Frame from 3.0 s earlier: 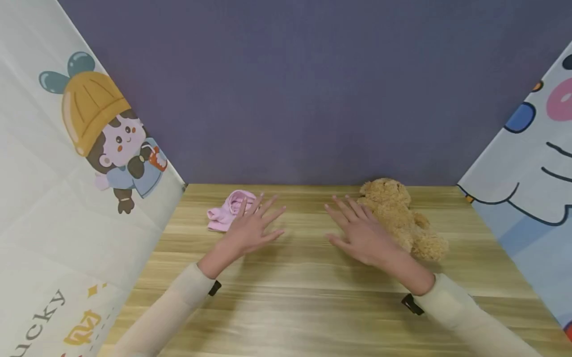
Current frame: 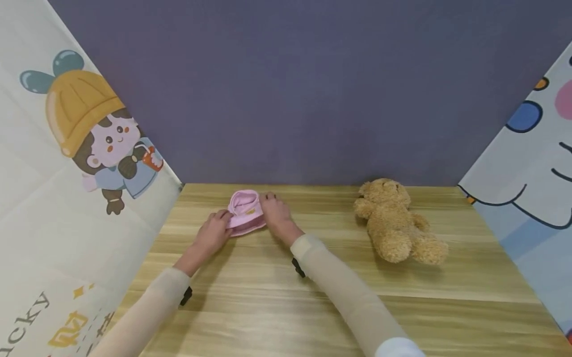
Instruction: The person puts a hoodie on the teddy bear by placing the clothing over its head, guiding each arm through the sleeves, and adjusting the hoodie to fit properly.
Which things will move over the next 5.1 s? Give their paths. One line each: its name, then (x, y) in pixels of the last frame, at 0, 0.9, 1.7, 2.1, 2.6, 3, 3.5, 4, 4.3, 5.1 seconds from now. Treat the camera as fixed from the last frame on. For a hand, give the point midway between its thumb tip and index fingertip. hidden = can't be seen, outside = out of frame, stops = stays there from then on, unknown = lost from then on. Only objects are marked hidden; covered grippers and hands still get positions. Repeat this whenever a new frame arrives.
pink toy hoodie: (246, 214) (284, 189) (394, 187) (383, 237) (387, 232) (386, 224) (384, 213) (362, 230) (343, 231) (311, 230)
tan teddy bear: (393, 221) (393, 221) (393, 221) (393, 221) (393, 221) (393, 251) (391, 238) (369, 255) (347, 255) (315, 254)
left hand: (232, 222) (266, 190) (375, 190) (373, 242) (362, 219) (365, 225) (361, 217) (341, 231) (321, 231) (286, 233)
right hand: (269, 203) (303, 179) (425, 191) (411, 251) (435, 233) (418, 236) (411, 225) (394, 244) (374, 245) (336, 240)

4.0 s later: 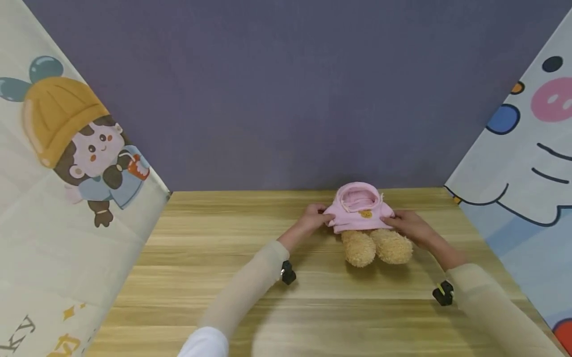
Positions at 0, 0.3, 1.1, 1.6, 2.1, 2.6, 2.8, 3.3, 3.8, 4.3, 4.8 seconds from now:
pink toy hoodie: (359, 209) (341, 211) (306, 216) (296, 226) (292, 231) (293, 230) (294, 228) (295, 207) (292, 180) (298, 197) (298, 197)
tan teddy bear: (367, 233) (349, 238) (322, 236) (306, 255) (297, 261) stops
left hand: (338, 217) (318, 219) (284, 226) (272, 233) (278, 244) (288, 254) (285, 249) (277, 199) (276, 166) (287, 200) (288, 201)
right hand: (388, 222) (370, 226) (333, 226) (323, 237) (317, 245) (316, 249) (316, 247) (321, 197) (311, 176) (311, 197) (313, 198)

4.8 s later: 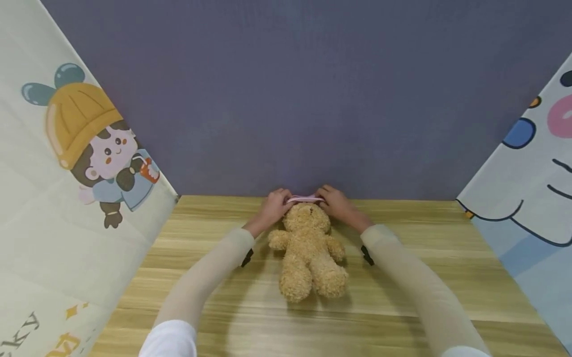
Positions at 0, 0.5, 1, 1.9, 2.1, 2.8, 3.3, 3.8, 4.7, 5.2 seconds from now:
pink toy hoodie: (305, 199) (307, 202) (307, 202) (315, 207) (319, 206) (313, 205) (312, 208) stops
left hand: (296, 203) (296, 220) (298, 220) (303, 231) (309, 229) (302, 229) (302, 226) (301, 226) (295, 229) (293, 228)
right hand: (320, 200) (326, 208) (328, 202) (340, 226) (341, 232) (334, 224) (332, 229) (328, 221) (336, 222) (329, 218)

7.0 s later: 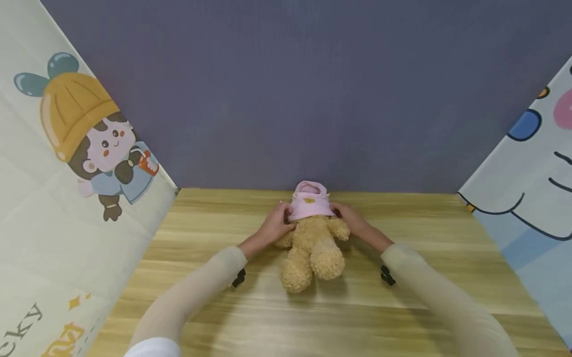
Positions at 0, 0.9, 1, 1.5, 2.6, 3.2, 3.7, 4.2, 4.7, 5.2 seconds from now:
pink toy hoodie: (310, 201) (315, 202) (315, 203) (314, 200) (312, 202) (316, 198) (317, 198) (316, 198) (315, 211) (314, 222)
tan teddy bear: (312, 242) (315, 241) (313, 241) (311, 240) (311, 239) (317, 237) (320, 234) (319, 231) (316, 247) (318, 252)
left hand: (295, 220) (300, 215) (300, 215) (302, 207) (308, 214) (308, 212) (311, 212) (312, 215) (314, 238) (312, 244)
right hand: (335, 215) (336, 222) (335, 223) (329, 209) (321, 213) (333, 211) (332, 211) (331, 215) (329, 233) (326, 242)

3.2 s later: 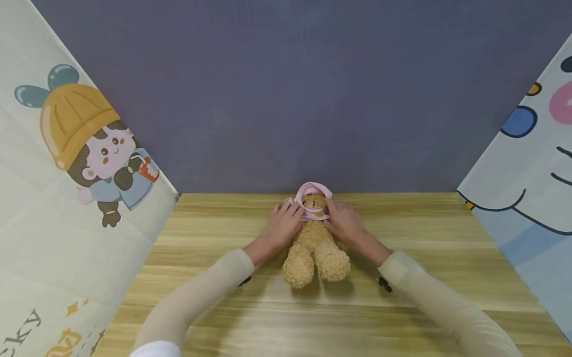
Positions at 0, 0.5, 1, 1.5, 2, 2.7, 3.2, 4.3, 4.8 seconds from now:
pink toy hoodie: (313, 202) (314, 202) (313, 202) (312, 215) (311, 226) (305, 218) (304, 222) (306, 220) (302, 217)
tan teddy bear: (314, 241) (317, 238) (316, 235) (313, 252) (314, 257) (311, 249) (309, 251) (302, 253) (297, 249)
left hand: (304, 216) (307, 216) (308, 219) (311, 243) (308, 248) (299, 242) (299, 248) (293, 233) (287, 233)
right hand: (329, 215) (329, 215) (327, 220) (325, 237) (322, 246) (324, 235) (319, 241) (328, 234) (325, 225)

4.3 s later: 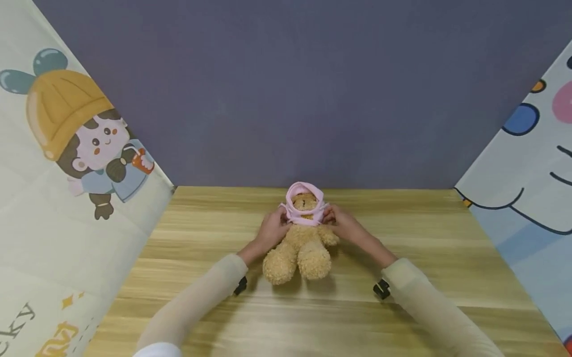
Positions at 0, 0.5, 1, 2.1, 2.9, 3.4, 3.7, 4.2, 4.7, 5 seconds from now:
left hand: (292, 221) (287, 221) (287, 215) (288, 212) (300, 227) (307, 224) (304, 229) (301, 229) (301, 221) (309, 219)
right hand: (327, 221) (324, 212) (320, 210) (318, 209) (313, 225) (316, 224) (316, 226) (315, 230) (336, 219) (332, 221)

